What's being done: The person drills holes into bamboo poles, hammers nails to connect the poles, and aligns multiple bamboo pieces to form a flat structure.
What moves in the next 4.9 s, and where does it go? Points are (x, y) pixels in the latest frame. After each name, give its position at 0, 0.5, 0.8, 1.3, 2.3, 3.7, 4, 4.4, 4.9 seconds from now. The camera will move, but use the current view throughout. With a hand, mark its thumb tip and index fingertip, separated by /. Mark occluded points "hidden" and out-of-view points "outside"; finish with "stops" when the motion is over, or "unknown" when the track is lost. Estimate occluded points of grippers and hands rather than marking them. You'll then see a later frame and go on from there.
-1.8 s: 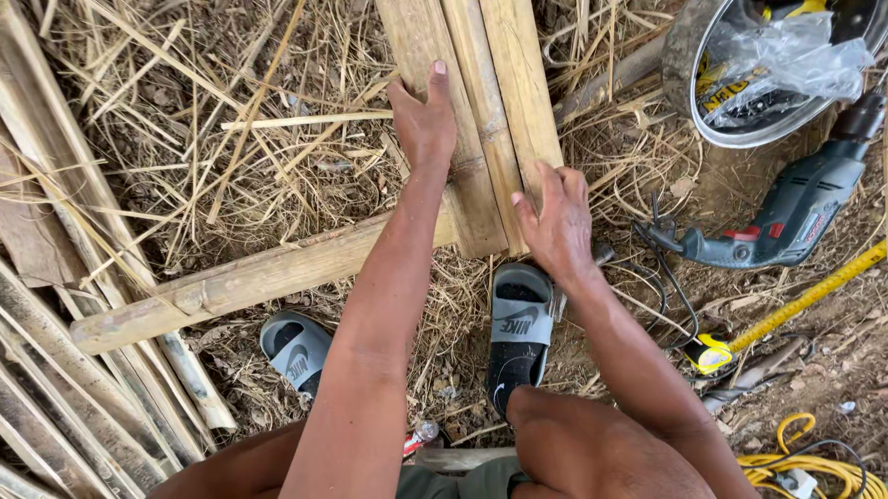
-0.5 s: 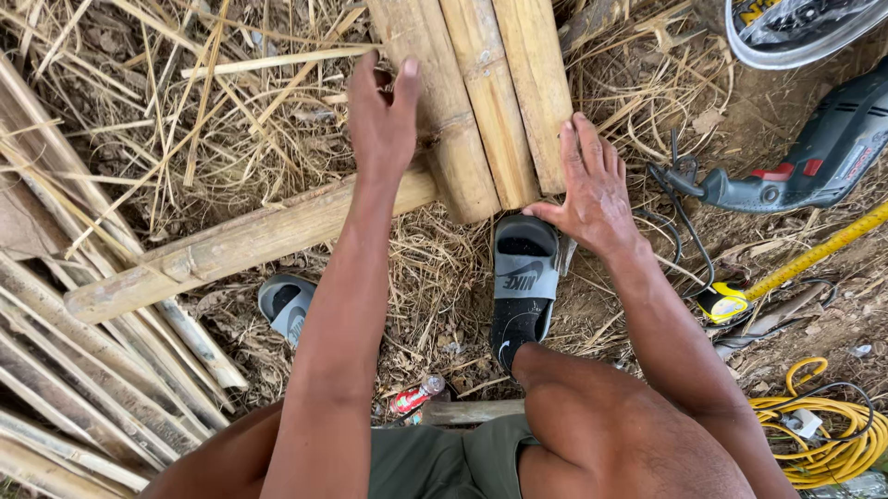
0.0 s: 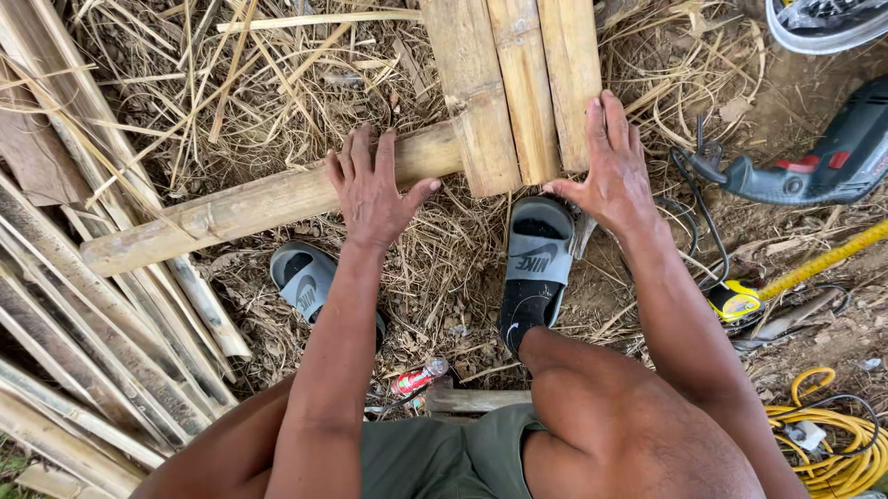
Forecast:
wide pale bamboo slat: (573, 76) (572, 84) (572, 82) (573, 86) (570, 49) (570, 60) (569, 63) stops
brownish bamboo slat: (472, 94) (474, 96) (474, 92) (476, 93) (476, 71) (483, 85) (483, 89) stops
left hand: (438, 181)/(391, 138) (498, 175)/(507, 175) (509, 176)/(515, 171) (512, 177)/(519, 172) (501, 178)/(504, 186) outside outside outside/(445, 0) outside
right hand: (548, 191)/(600, 97) (560, 166)/(610, 100) (569, 156)/(611, 101) (571, 157)/(610, 102) (570, 151)/(610, 97) (574, 156)/(615, 102) stops

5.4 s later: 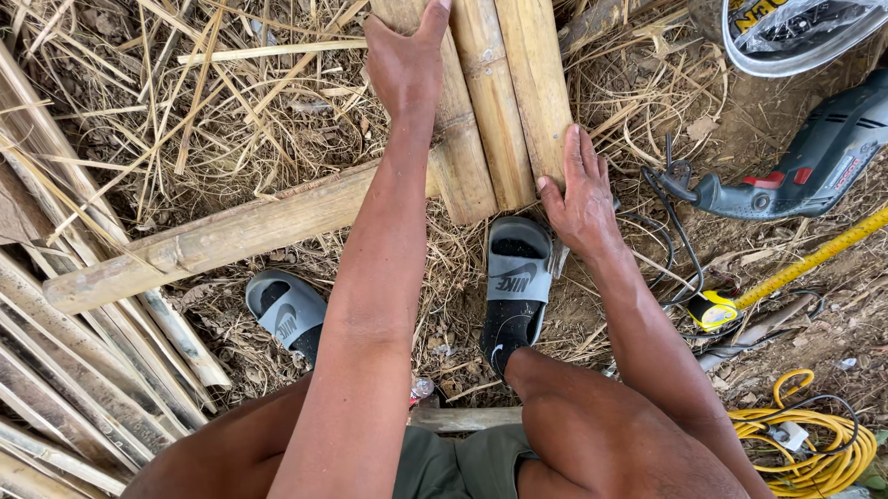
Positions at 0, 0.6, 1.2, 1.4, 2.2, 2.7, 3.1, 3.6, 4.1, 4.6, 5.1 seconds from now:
wide pale bamboo slat: (536, 90) (537, 93) (535, 88) (535, 81) (541, 78) (541, 84) (539, 96) (541, 95) (539, 92) (413, 39) (413, 39)
brownish bamboo slat: (452, 115) (452, 116) (452, 115) (452, 109) (455, 113) (457, 115) (456, 121) (457, 120) (458, 116) (350, 61) (350, 61)
left hand: (441, 7)/(405, 25) (443, 7)/(406, 26) (452, 10)/(416, 34) (453, 9)/(416, 34) (450, 2)/(414, 27) (459, 4)/(418, 29) (461, 2)/(389, 12) (463, 1)/outside (464, 0)/outside (85, 255)/(48, 244) (185, 409)/(158, 428)
right hand: (543, 178)/(580, 125) (543, 180)/(580, 125) (544, 181)/(580, 127) (528, 196)/(556, 132) (518, 209)/(518, 162) (514, 208)/(516, 160) (528, 192)/(573, 132) (512, 196)/(578, 132) (514, 193)/(578, 129) (516, 196)/(574, 112) (400, 249)/(375, 152)

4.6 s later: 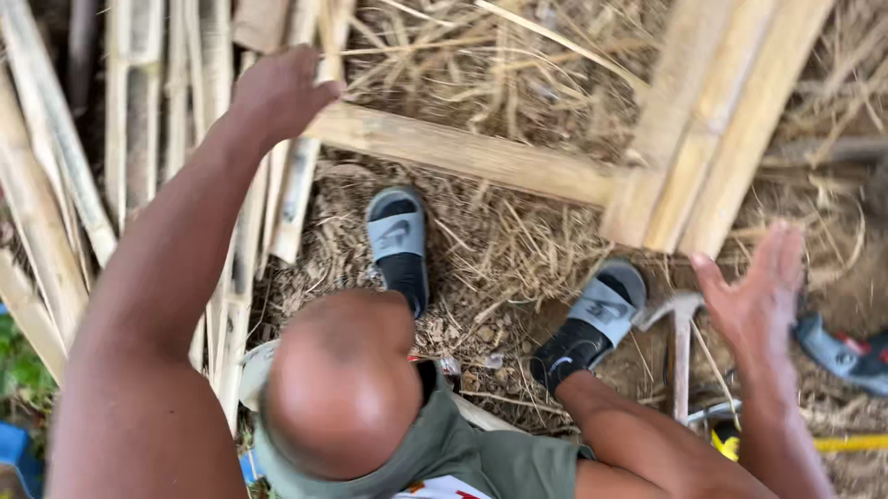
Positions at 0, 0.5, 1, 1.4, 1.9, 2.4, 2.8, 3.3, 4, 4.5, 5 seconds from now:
wide pale bamboo slat: (756, 125) (756, 125) (756, 125) (756, 125) (756, 125) (756, 125) (756, 125) (756, 125) (829, 109) (822, 103) (820, 102)
long bamboo slat with dark-stained inside: hidden (231, 218) (220, 192) (20, 147) (495, 201) outside (734, 33) (693, 34) (660, 68) (661, 82) (667, 76)
left hand: (340, 102)/(316, 77) (253, 272)/(217, 274) (214, 287)/(215, 294) (23, 191)/(65, 211) (452, 171)/(391, 156) (643, 74)/(621, 86) (709, 171)/(667, 177) (706, 82)/(656, 100) (682, 96)/(623, 109) (673, 126)/(617, 126) (701, 69)/(651, 8)
right hand: (699, 258)/(787, 223) (632, 239)/(678, 159) (622, 224)/(665, 146) (671, 227)/(764, 124) (724, 267)/(880, 172) (769, 237)/(843, 161) (727, 47)/(704, 61) (789, 97)/(837, 78) (776, 146)/(814, 128) (755, 152)/(809, 133) (754, 157)/(808, 135)

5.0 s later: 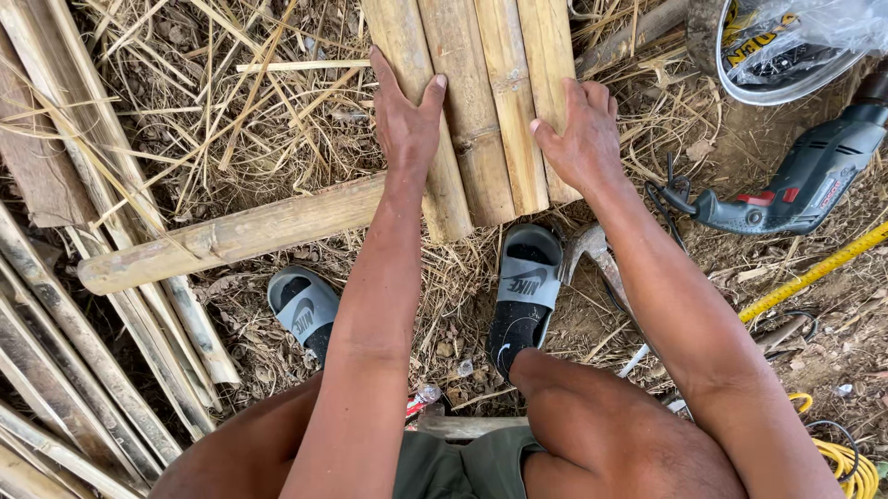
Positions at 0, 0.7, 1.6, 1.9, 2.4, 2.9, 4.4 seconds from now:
wide pale bamboo slat: (549, 67) (551, 80) (549, 92) (549, 96) (548, 90) (547, 89) (503, 58)
long bamboo slat with dark-stained inside: (419, 97) (418, 110) (419, 119) (421, 121) (420, 124) (419, 125) (394, 82)
left hand: (442, 79)/(366, 46) (438, 86)/(364, 56) (434, 81)/(361, 52) (434, 80)/(361, 50) (435, 77)/(361, 47) (433, 76)/(359, 48) (223, 112)/(169, 87)
right hand: (537, 129)/(573, 83) (533, 127)/(570, 82) (532, 133)/(570, 83) (525, 137)/(566, 84) (508, 162)/(567, 83) (507, 161)/(564, 81) (497, 132)/(537, 37)

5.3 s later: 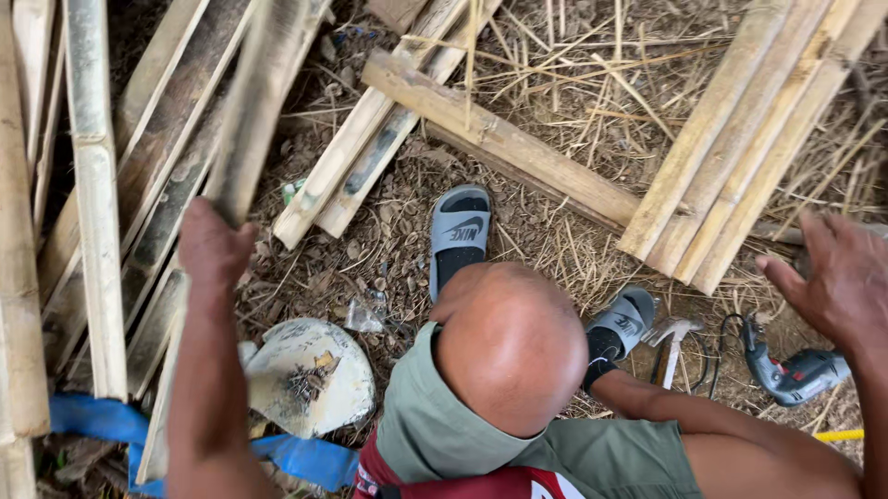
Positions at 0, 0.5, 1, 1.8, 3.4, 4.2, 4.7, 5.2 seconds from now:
narrow olive-tan bamboo slat: (261, 97) (618, 136) (739, 95) (695, 133) (652, 147) (669, 140) (676, 153) (776, 164)
left hand: (258, 228)/(221, 212) (517, 158)/(515, 125) (739, 16)/outside (742, 46)/(720, 14) (702, 55)/(683, 64) (721, 45)/(698, 60) (721, 77)/(729, 37) (707, 233)/(713, 180)
right hand: (755, 264)/(802, 216) (726, 156)/(744, 137) (664, 163)/(661, 169) (716, 154)/(747, 150) (696, 162)/(730, 163) (695, 164)/(727, 163) (739, 165)/(760, 156) (886, 256)/(870, 258)

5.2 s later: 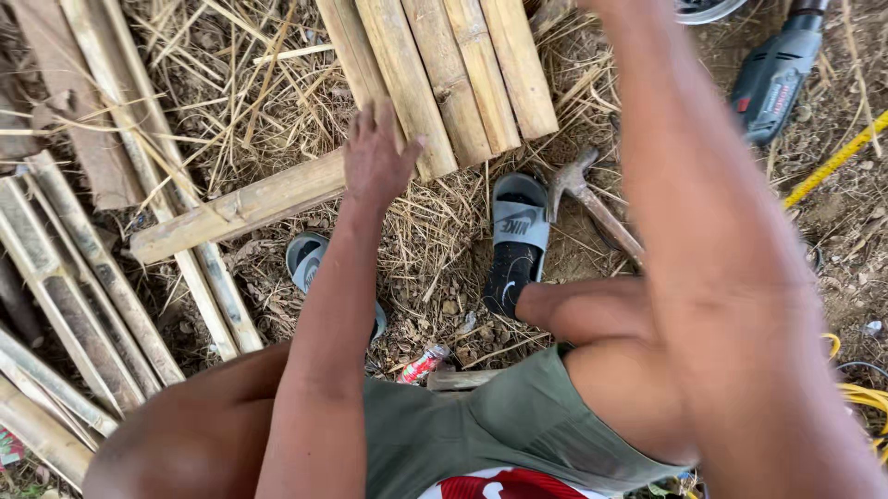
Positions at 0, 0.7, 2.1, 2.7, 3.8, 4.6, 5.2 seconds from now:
wide pale bamboo slat: (519, 67) (499, 53) (513, 50) stops
narrow yellowish bamboo slat: (483, 75) (483, 75) (483, 75) (483, 75) (470, 76) (473, 98) (469, 79)
narrow olive-tan bamboo slat: (357, 62) (347, 7) stops
left hand: (419, 138)/(381, 97) (482, 139)/(458, 44) (472, 126)/(462, 37) (472, 113)/(447, 22) (479, 94)/(448, 11) (496, 69)/outside (488, 71)/(459, 5)
right hand: (553, 3)/(558, 11) (509, 168)/(563, 121) (493, 168)/(560, 110) (671, 163)/(680, 162) (510, 162)/(505, 176) (504, 157)/(494, 173) (507, 167)/(504, 178)

